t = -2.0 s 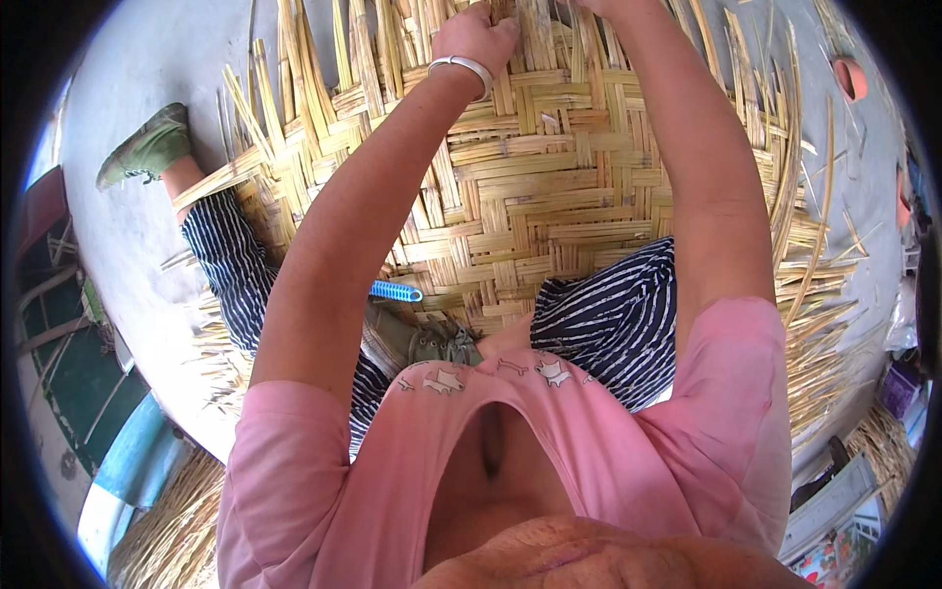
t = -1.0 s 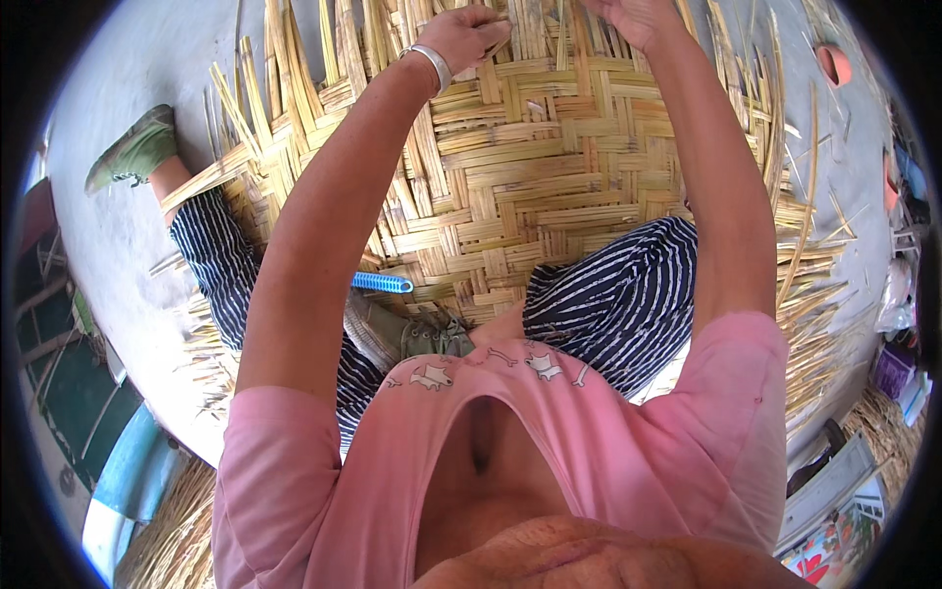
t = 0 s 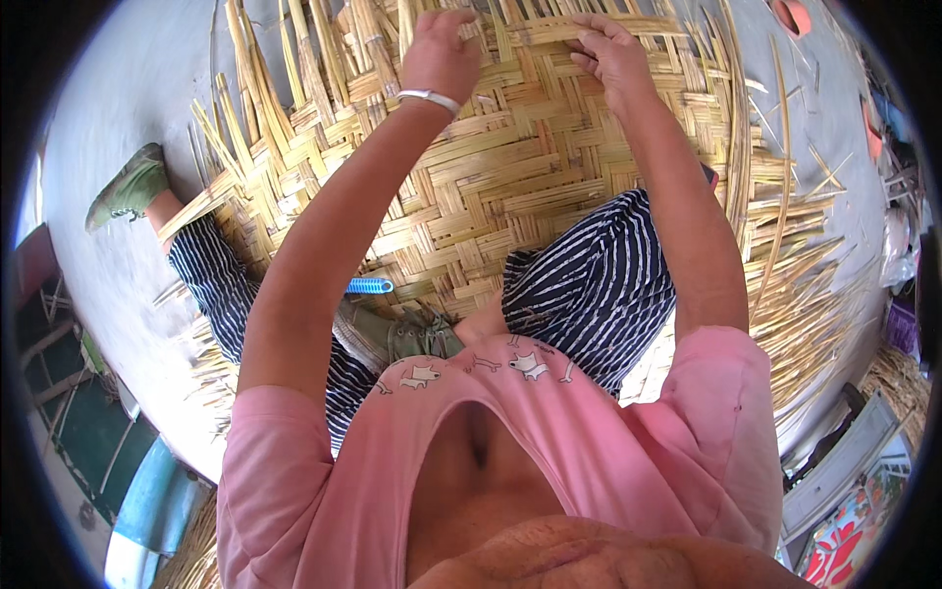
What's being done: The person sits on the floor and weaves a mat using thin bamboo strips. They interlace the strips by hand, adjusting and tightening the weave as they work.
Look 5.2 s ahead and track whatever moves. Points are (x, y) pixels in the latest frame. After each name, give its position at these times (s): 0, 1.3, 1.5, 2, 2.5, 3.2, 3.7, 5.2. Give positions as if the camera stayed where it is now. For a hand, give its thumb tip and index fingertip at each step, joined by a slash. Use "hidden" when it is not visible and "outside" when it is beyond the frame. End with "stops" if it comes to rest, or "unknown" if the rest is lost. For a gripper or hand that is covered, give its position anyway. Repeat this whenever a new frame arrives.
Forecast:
flat bamboo weaving strip: (562, 29) (556, 34) (556, 36) (562, 45) hidden hidden hidden (532, 1)
left hand: (482, 33)/(468, 21) (533, 11)/(515, 17) (534, 10)/(515, 15) (536, 13)/(518, 20) (534, 10)/(517, 20) (519, 5)/(503, 12) (529, 16)/(519, 23) (527, 16)/(520, 25)
right hand: (582, 32)/(577, 20) (563, 2)/outside (575, 8)/(585, 1) (594, 14)/outside (576, 7)/(573, 12) (542, 7)/outside (550, 2)/outside outside

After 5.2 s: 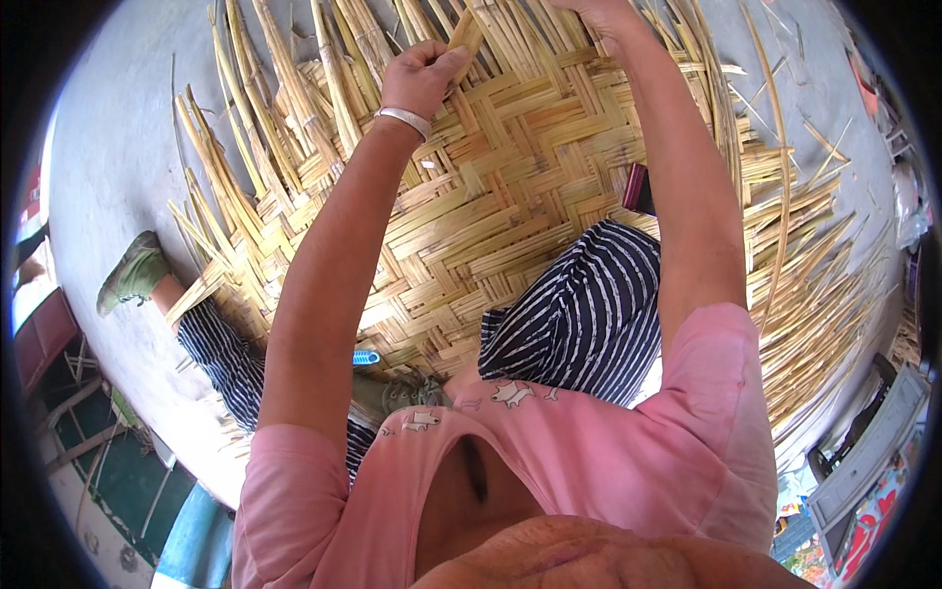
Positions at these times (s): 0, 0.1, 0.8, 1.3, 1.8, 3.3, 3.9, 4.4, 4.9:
flat bamboo weaving strip: (471, 29) (468, 27) (516, 22) (527, 42) (527, 54) hidden hidden hidden hidden
tapered bamboo strip: hidden hidden hidden hidden hidden (285, 457) (283, 449) (291, 440) (329, 458)
left hand: (464, 51)/(462, 60) (460, 50)/(460, 58) (482, 62)/(477, 71) (495, 69)/(479, 70) (486, 85)/(466, 54) (512, 166)/(492, 124) (282, 427)/(266, 413) (297, 433)/(289, 423) (355, 440)/(347, 425)
right hand: (551, 1)/outside outside outside (554, 14)/outside (564, 33)/(589, 16) (550, 38)/(517, 1) (525, 96)/(505, 66) (507, 186)/(500, 160) (471, 242)/(458, 207)

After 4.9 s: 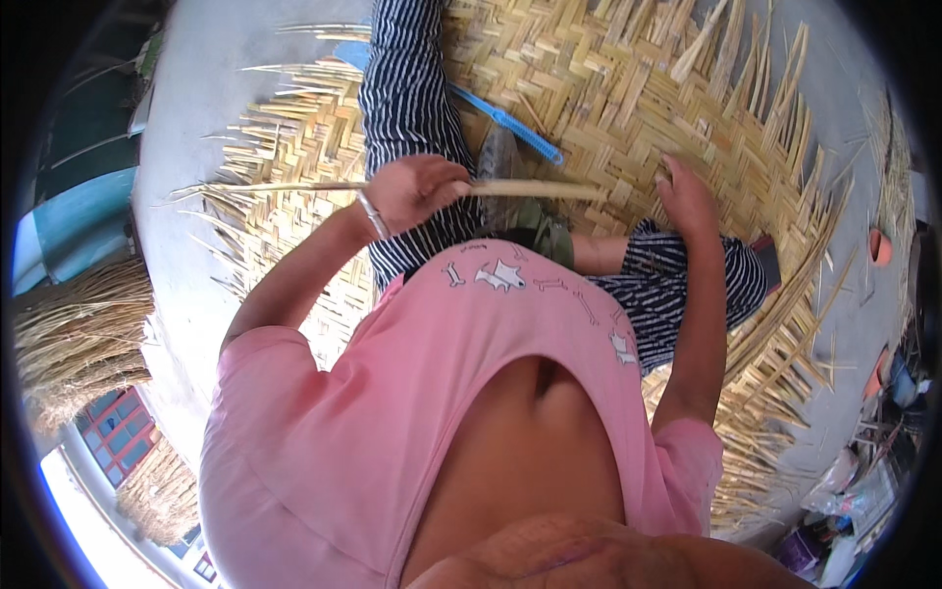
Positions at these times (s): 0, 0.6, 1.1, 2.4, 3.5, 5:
left hand: (462, 194)/(465, 178) outside outside outside (547, 38)/outside (545, 36)/(531, 9)
right hand: (660, 180)/(666, 158) (692, 111)/(719, 99) (709, 110)/(737, 105) (731, 141)/(748, 133) (680, 97)/(694, 78) (674, 52)/(679, 53)

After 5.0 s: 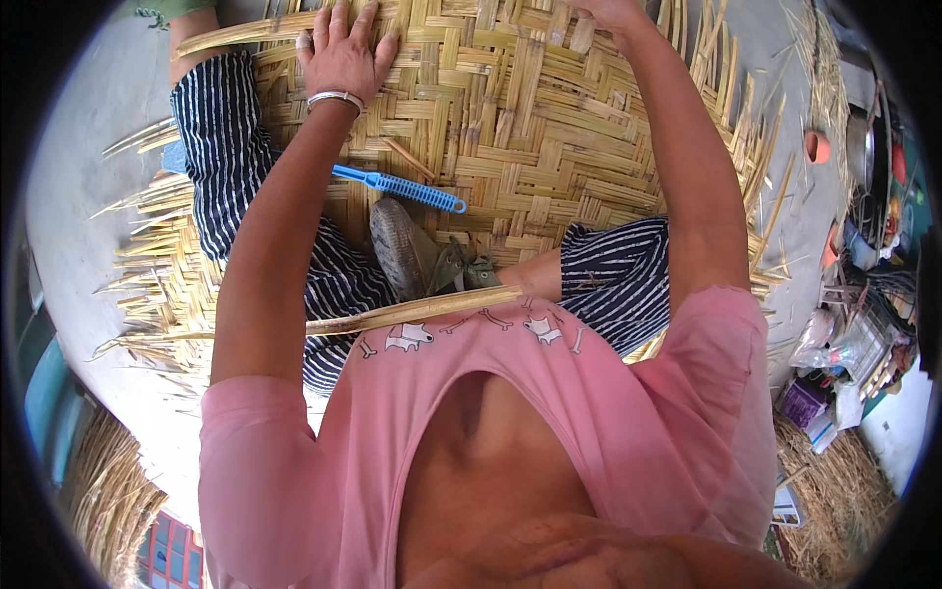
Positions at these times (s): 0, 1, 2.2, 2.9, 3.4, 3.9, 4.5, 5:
right hand: outside (538, 34)/(561, 30) (539, 31)/(562, 22) (494, 22)/(516, 13) (481, 30)/(509, 8) (474, 26)/(510, 6) (431, 50)/outside (456, 46)/outside

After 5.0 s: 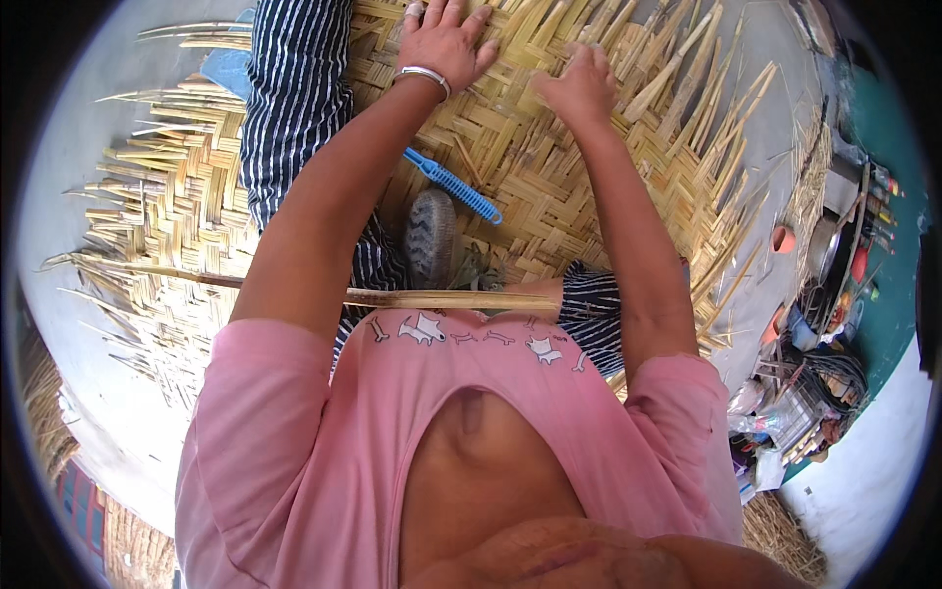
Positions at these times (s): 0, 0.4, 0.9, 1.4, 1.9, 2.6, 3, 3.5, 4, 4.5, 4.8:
left hand: (497, 41)/(482, 5) (493, 41)/(478, 8) (491, 44)/(476, 3) (487, 34)/outside (475, 25)/outside (459, 31)/(480, 10) (452, 29)/(469, 10) (415, 84)/(422, 47) (390, 69)/(385, 39) (391, 75)/(389, 46) (394, 77)/(391, 46)
right hand: (527, 76)/(571, 42) (508, 45)/(547, 12) (509, 44)/(547, 14) (508, 46)/(547, 17) (488, 50)/(545, 11) (501, 59)/(532, 27) (511, 133)/(523, 92) (662, 327)/(673, 327) (608, 367)/(616, 368) (634, 377)/(630, 377) (625, 371)/(625, 374)

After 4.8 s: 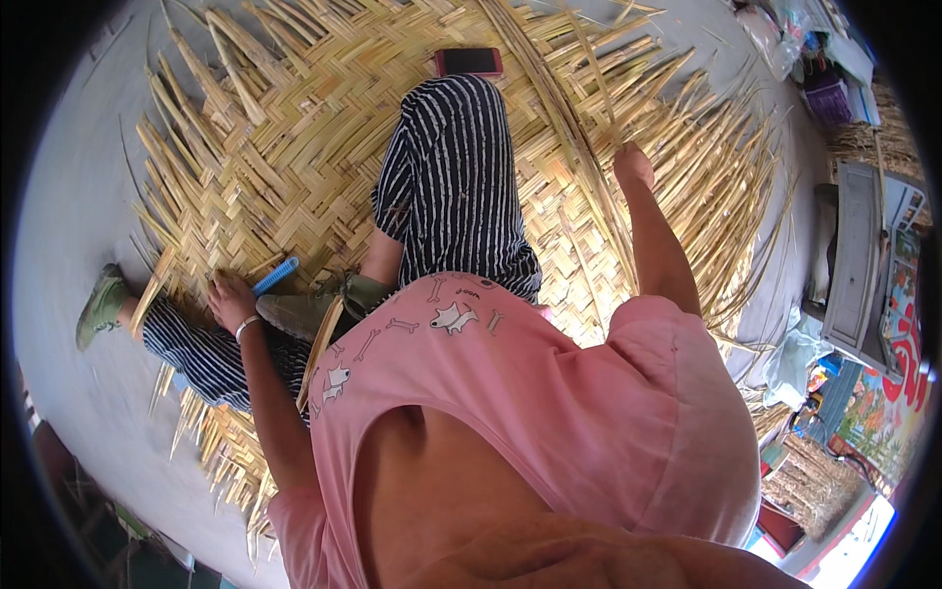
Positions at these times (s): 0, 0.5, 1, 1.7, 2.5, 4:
long bamboo strip: (601, 169) (602, 127) (594, 135) (612, 118) (585, 108) (511, 116)
right hand: (612, 148)/(622, 149) (595, 113)/(601, 108) (585, 115)/(587, 110) (607, 110)/(610, 104) (578, 112)/(577, 103) (490, 81)/(498, 90)

